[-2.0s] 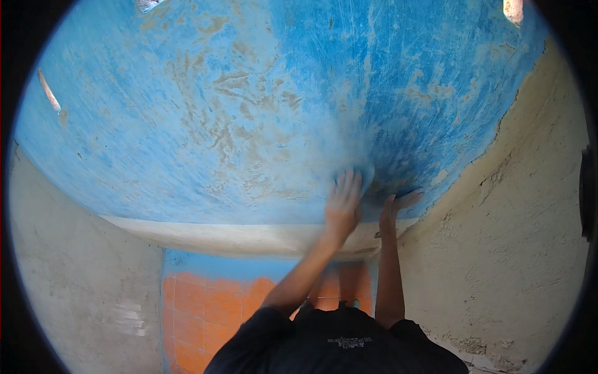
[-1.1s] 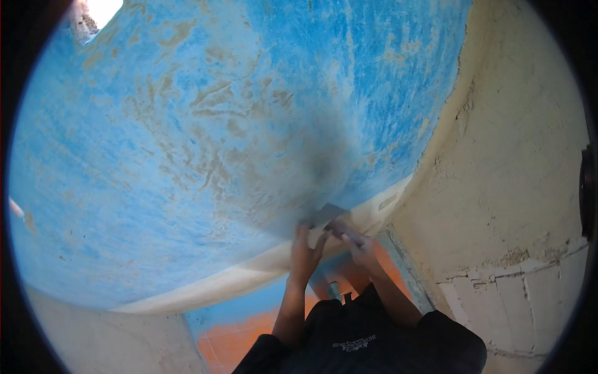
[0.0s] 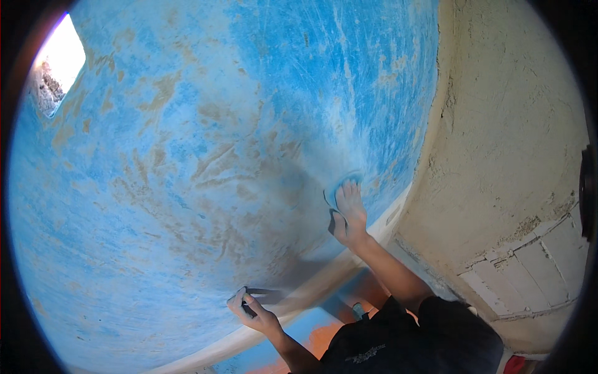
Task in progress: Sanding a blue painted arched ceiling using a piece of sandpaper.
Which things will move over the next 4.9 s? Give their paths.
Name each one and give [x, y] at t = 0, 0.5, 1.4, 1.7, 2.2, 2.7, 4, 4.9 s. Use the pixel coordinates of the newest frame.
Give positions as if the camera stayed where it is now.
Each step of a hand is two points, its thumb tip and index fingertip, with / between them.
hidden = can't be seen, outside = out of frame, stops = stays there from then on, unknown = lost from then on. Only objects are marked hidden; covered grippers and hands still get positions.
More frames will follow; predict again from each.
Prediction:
blue-dusted sandpaper sheet: [344, 190] [349, 186] [353, 177] [358, 123] [362, 121] [353, 138] [318, 130] [332, 104]
small dark-handled scraper: [246, 300] [248, 299] [257, 296] stops
left hand: [247, 297]/[243, 290] [251, 295]/[249, 289] [257, 294]/[251, 289] stops
right hand: [333, 208]/[334, 184] [341, 198]/[341, 182] [346, 190]/[349, 171] [349, 151]/[353, 126] [355, 148]/[354, 127] [346, 162]/[346, 143] [330, 161]/[313, 136] [344, 144]/[331, 116]

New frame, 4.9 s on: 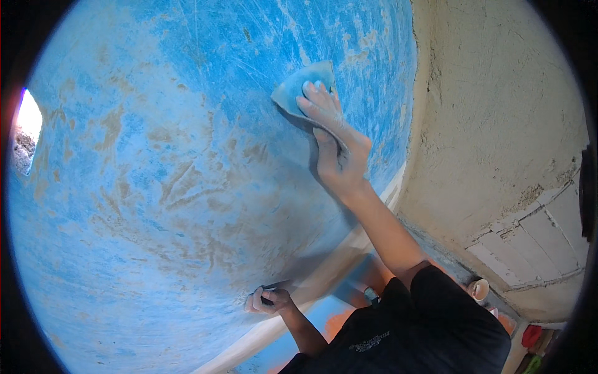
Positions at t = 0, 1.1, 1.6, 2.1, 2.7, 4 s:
blue-dusted sandpaper sheet: [305, 92] [322, 119] [337, 123] [313, 124] [295, 131] [295, 174]
right hand: [324, 132]/[304, 105] [323, 149]/[318, 123] [329, 154]/[327, 130] [302, 163]/[297, 133] [292, 164]/[281, 136] [299, 190]/[281, 174]

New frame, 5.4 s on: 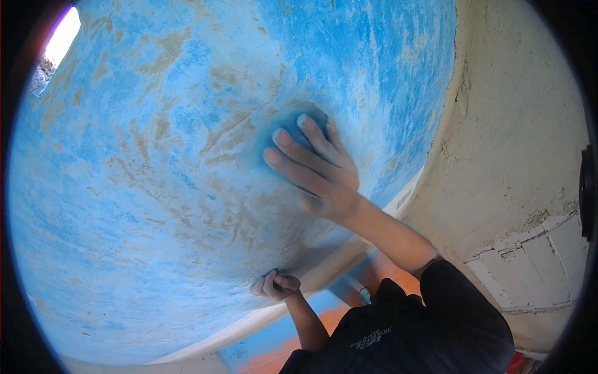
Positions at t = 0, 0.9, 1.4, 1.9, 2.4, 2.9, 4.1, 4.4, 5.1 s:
blue-dusted sandpaper sheet: [293, 138] [300, 143] [333, 146] [344, 155] [340, 153] [338, 154] [266, 154] [362, 169] [354, 81]
right hand: [304, 172]/[273, 155] [307, 179]/[280, 159] [335, 170]/[312, 153] [341, 176]/[326, 156] [327, 178]/[322, 150] [336, 177]/[325, 154] [283, 184]/[251, 158] [359, 181]/[353, 164] [339, 114]/[340, 72]

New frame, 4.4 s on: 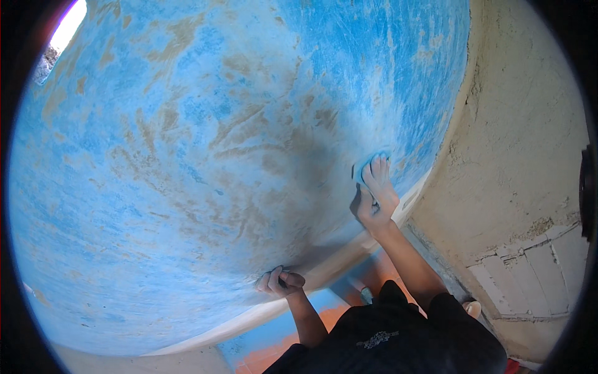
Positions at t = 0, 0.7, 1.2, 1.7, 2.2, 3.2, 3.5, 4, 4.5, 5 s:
blue-dusted sandpaper sheet: [371, 168] [368, 77] [347, 88] [344, 88] [346, 113] [352, 107] outside [341, 79] [350, 115] [360, 124]
right hand: [367, 180]/[363, 163] [351, 110]/[354, 66] [330, 134]/[330, 83] [328, 131]/[325, 83] [343, 144]/[335, 104] [334, 150]/[332, 105] [329, 34]/outside [335, 121]/[329, 70] [347, 141]/[340, 100] [347, 148]/[342, 111]

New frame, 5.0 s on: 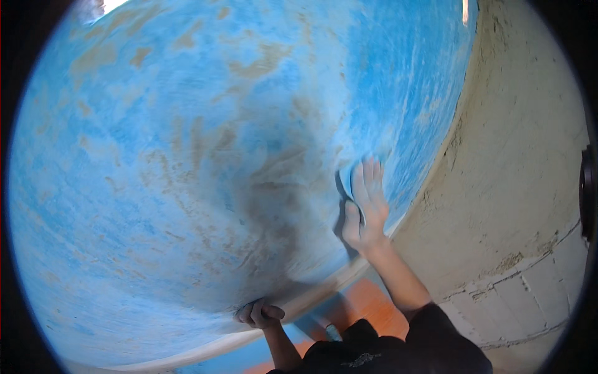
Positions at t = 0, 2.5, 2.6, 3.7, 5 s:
blue-dusted sandpaper sheet: [361, 174] [371, 106] [410, 57] [381, 138] [356, 210]
right hand: [346, 193]/[348, 160] [375, 146]/[376, 106] [393, 100]/[394, 55] [364, 181]/[370, 146] [347, 221]/[347, 206]

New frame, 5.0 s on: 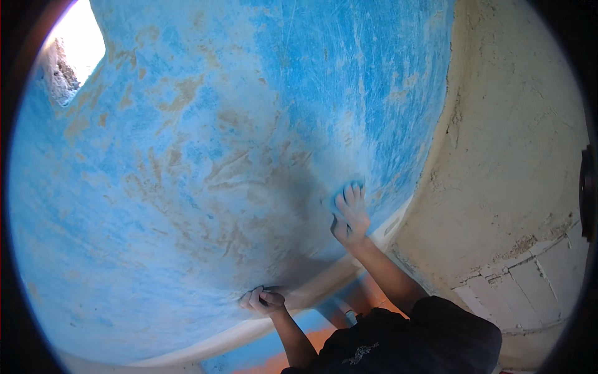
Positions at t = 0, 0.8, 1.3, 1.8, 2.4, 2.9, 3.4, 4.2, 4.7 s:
blue-dusted sandpaper sheet: [346, 198] [330, 200] [319, 147] [299, 109] [302, 131] [294, 84] [305, 49] [298, 72] [305, 104]
small dark-handled scraper: [263, 296] [251, 297] [258, 296] stops
right hand: [339, 209]/[334, 195] [315, 221]/[312, 196] [309, 158]/[309, 121] [297, 144]/[295, 101] [295, 147]/[291, 105] [293, 120]/[282, 73] [308, 94]/[301, 51] [306, 98]/[296, 53] [312, 126]/[299, 86]

